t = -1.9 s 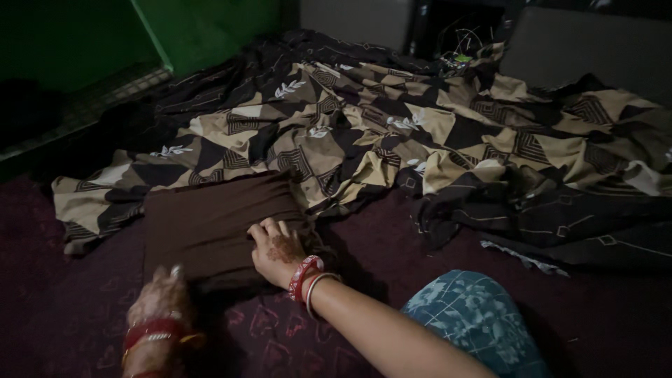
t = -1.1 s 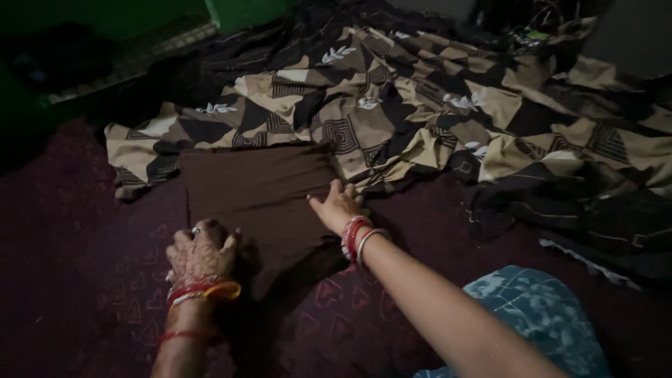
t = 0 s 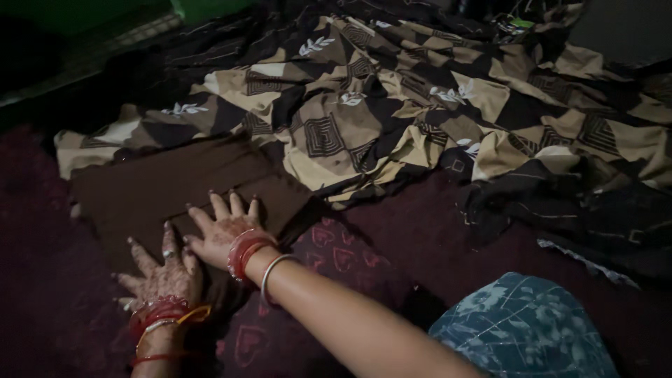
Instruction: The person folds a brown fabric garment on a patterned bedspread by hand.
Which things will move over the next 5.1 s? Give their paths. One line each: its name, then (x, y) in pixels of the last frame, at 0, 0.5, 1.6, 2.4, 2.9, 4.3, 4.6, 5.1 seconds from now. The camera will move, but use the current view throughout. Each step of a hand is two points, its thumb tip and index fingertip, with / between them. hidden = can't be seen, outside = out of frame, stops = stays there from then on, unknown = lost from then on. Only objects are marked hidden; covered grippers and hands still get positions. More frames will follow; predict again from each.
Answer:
brown fabric cover: (184, 208) (187, 215) (196, 208) (198, 205) (197, 212) (199, 212) (196, 206) (188, 209)
left hand: (193, 248)/(169, 226) (233, 297)/(191, 253) (158, 302)/(118, 285) (183, 276)/(142, 270) (180, 267)/(134, 263) (192, 248)/(126, 244) (210, 266)/(187, 205) (229, 276)/(214, 207)
right hand: (190, 242)/(194, 209) (210, 252)/(200, 216) (196, 269)/(181, 237) (198, 324)/(182, 313) (188, 342)/(186, 338) (196, 321)/(169, 315) (244, 278)/(211, 261) (278, 234)/(268, 234)

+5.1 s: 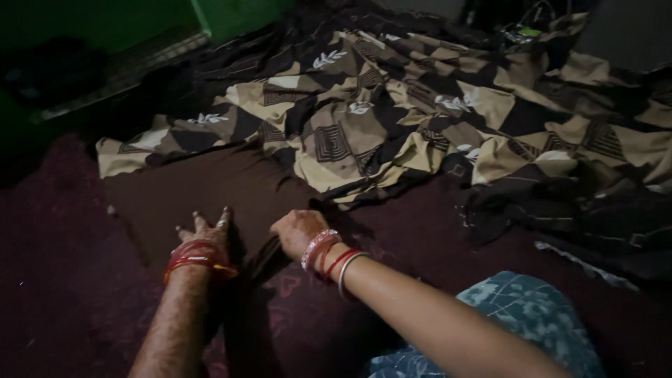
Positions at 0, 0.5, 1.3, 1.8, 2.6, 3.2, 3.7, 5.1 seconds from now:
brown fabric cover: (205, 208) (219, 209) (229, 205) (212, 211) (226, 204) (237, 209) (234, 211) (228, 230)
left hand: (240, 272)/(229, 207) (237, 248)/(228, 202) (229, 215)/(192, 209) (269, 234)/(277, 202) (314, 235)/(300, 201) (315, 227)/(295, 202) (259, 271)/(274, 234) (210, 297)/(256, 261)
right hand: (285, 233)/(276, 234) (300, 254)/(285, 242) (328, 248)/(318, 242) (342, 224)/(323, 208) (352, 240)/(334, 229) (357, 269)/(345, 257) (262, 302)/(255, 272) (219, 364)/(220, 360)

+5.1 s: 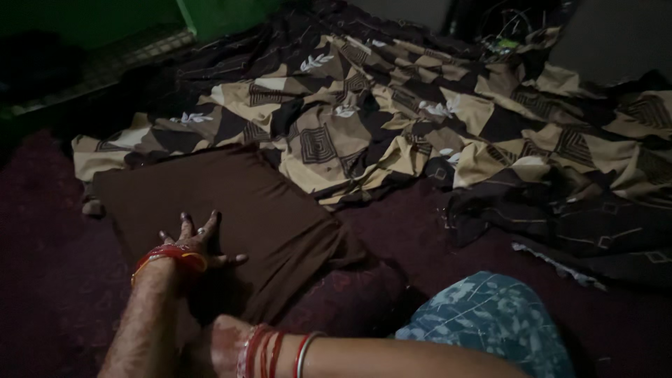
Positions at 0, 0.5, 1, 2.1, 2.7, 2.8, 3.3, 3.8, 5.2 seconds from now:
brown fabric cover: (215, 226) (221, 211) (211, 217) (191, 180) (185, 183) (184, 186) (183, 183) (185, 186) (183, 201)
left hand: (197, 292)/(244, 257) (228, 274)/(225, 233) (225, 252)/(170, 243) (202, 217)/(193, 195) (176, 271)/(172, 238) (159, 264)/(159, 246) (159, 277)/(148, 256) (153, 283)/(156, 276) (205, 243)/(205, 237)
right hand: (206, 360)/(207, 356) (221, 312)/(217, 306) (252, 239)/(283, 198) (201, 209)/(192, 184) (185, 261)/(183, 226) (186, 265)/(180, 228) (189, 279)/(166, 253) (203, 318)/(165, 270) (253, 286)/(243, 250)

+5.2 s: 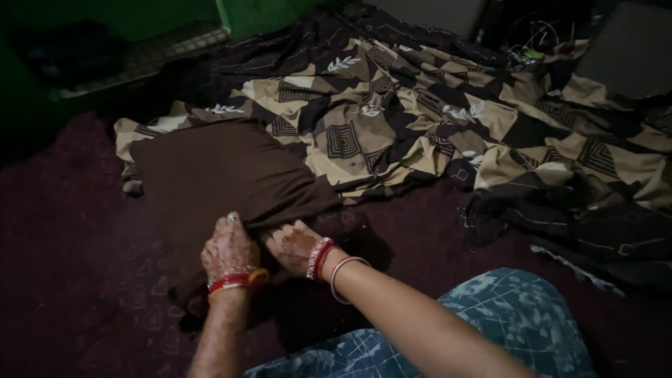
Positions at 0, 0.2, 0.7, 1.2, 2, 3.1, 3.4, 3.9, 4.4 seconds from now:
brown fabric cover: (218, 189) (224, 187) (223, 193) (215, 190) (232, 182) (227, 177) (228, 186) (239, 180) (231, 185)
left hand: (237, 230)/(236, 225) (240, 229)/(243, 234) (270, 239)/(262, 220) (277, 211)/(276, 200) (291, 219)/(292, 203) (302, 218)/(299, 206) (320, 224)/(319, 213) (315, 225)/(318, 203) (261, 253)/(239, 224)
right hand: (277, 275)/(269, 240) (279, 241)/(284, 243) (306, 261)/(312, 252) (314, 246)/(314, 240) (318, 258)/(311, 236) (318, 248)/(316, 245) (321, 247)/(315, 240) (334, 227)/(338, 214) (318, 226)/(296, 214)

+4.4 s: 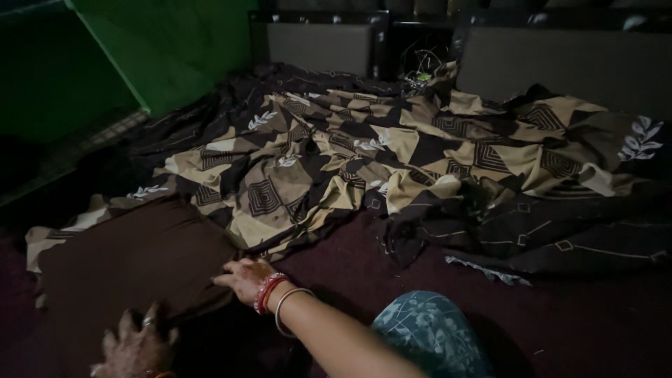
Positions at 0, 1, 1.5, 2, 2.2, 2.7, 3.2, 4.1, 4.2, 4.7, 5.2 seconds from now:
brown fabric cover: (134, 268) (132, 277) (134, 269) (113, 277) (116, 280) (125, 284) (125, 283) (122, 283) (124, 286) (136, 270) (124, 281)
left hand: (184, 329)/(156, 304) (165, 361)/(132, 310) (168, 360)/(141, 303) (171, 343)/(137, 286) (182, 344)/(147, 290) outside/(121, 316) outside/(72, 365) outside outside outside outside/(78, 350)
right hand: (238, 285)/(213, 278) (201, 353)/(172, 299) (193, 358)/(148, 297) (201, 341)/(149, 288) (212, 340)/(158, 290) outside/(126, 312) outside/(98, 337) outside/(96, 331) outside/(96, 334) (125, 332)/(107, 308) (176, 345)/(139, 302)

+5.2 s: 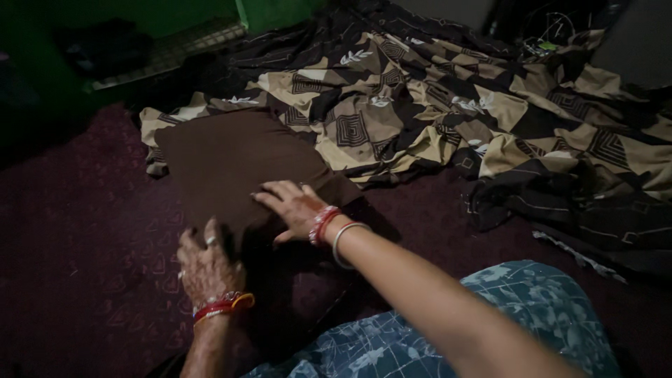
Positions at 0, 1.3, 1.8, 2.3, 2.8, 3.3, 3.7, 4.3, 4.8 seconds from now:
brown fabric cover: (247, 173) (243, 187) (249, 184) (250, 186) (254, 188) (248, 186) (246, 183) (251, 190) (253, 188)
left hand: (236, 262)/(205, 220) (321, 249)/(313, 197) (323, 252)/(312, 196) (322, 255)/(312, 199) (324, 269)/(323, 200) (317, 252)/(321, 195) (315, 248)/(317, 194) (309, 233)/(318, 197) (316, 238)/(320, 196)
right hand: (278, 243)/(255, 196) (328, 223)/(326, 195) (328, 241)/(322, 197) (343, 224)/(330, 192) (354, 204)/(343, 195) (354, 215)/(337, 213) (349, 223)/(338, 209) (351, 215)/(345, 207) (350, 219)/(343, 204)

